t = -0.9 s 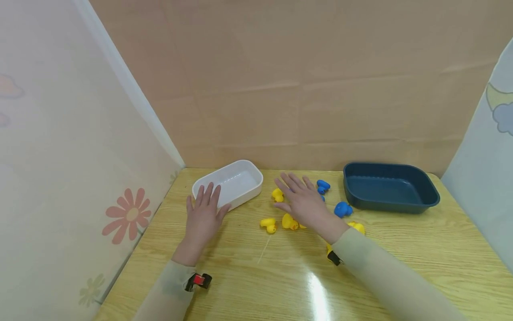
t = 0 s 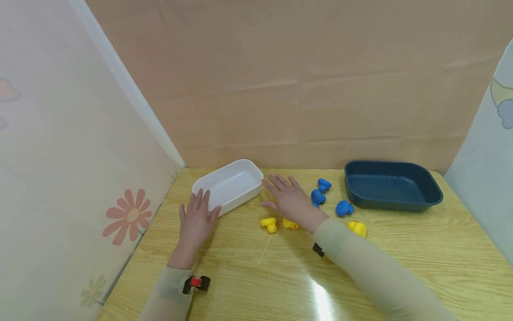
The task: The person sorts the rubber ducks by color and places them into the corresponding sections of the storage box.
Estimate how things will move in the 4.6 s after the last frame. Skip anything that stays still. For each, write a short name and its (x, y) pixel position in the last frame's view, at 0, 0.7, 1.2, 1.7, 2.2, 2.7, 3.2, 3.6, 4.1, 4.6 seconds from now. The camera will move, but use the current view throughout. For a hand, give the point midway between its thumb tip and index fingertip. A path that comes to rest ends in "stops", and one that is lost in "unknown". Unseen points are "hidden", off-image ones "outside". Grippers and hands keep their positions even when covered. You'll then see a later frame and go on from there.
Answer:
white plastic tray: (228, 185) (228, 185) (229, 186) (232, 185) (233, 184) (234, 183) (235, 182) stops
left hand: (215, 201) (209, 202) (208, 201) (205, 197) (204, 194) (205, 190) (206, 187) (208, 185) stops
right hand: (266, 194) (258, 194) (258, 195) (260, 199) (260, 203) (260, 206) (261, 209) (274, 199) (282, 192) (280, 193)

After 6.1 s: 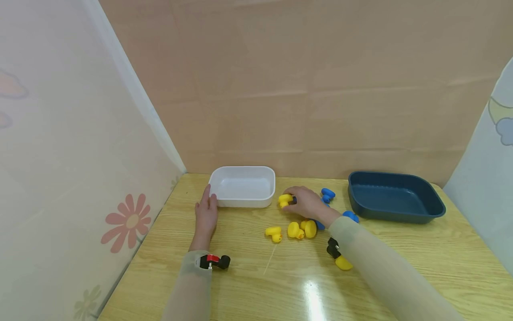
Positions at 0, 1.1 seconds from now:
yellow rubber duck: (285, 201) (277, 182)
right hand: (288, 204) (280, 184)

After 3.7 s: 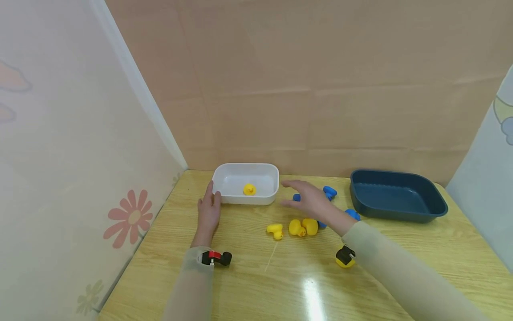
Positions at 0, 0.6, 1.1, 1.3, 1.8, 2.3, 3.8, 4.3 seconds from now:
yellow rubber duck: (275, 231) (275, 231) (275, 231) (275, 231) (275, 231) (275, 231) (278, 191) (277, 182)
right hand: (286, 195) (282, 217) (281, 229) (280, 231) (279, 233) (278, 235) (280, 195) (278, 185)

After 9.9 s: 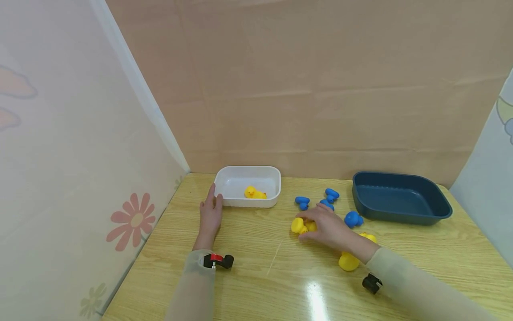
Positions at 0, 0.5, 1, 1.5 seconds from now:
yellow rubber duck: (298, 226) (297, 211) (291, 198) (285, 188)
right hand: (303, 230) (301, 214) (296, 200) (289, 191)

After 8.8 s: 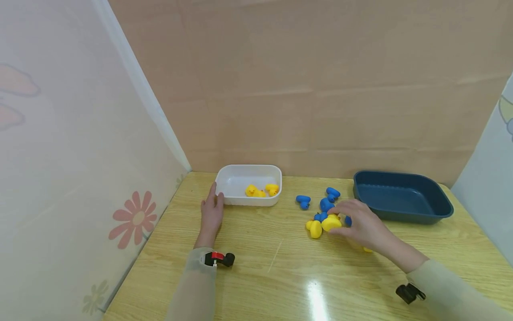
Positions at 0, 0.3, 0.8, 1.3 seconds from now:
yellow rubber duck: (332, 223) (321, 210) (302, 196) (285, 186)
right hand: (335, 227) (325, 213) (305, 197) (287, 188)

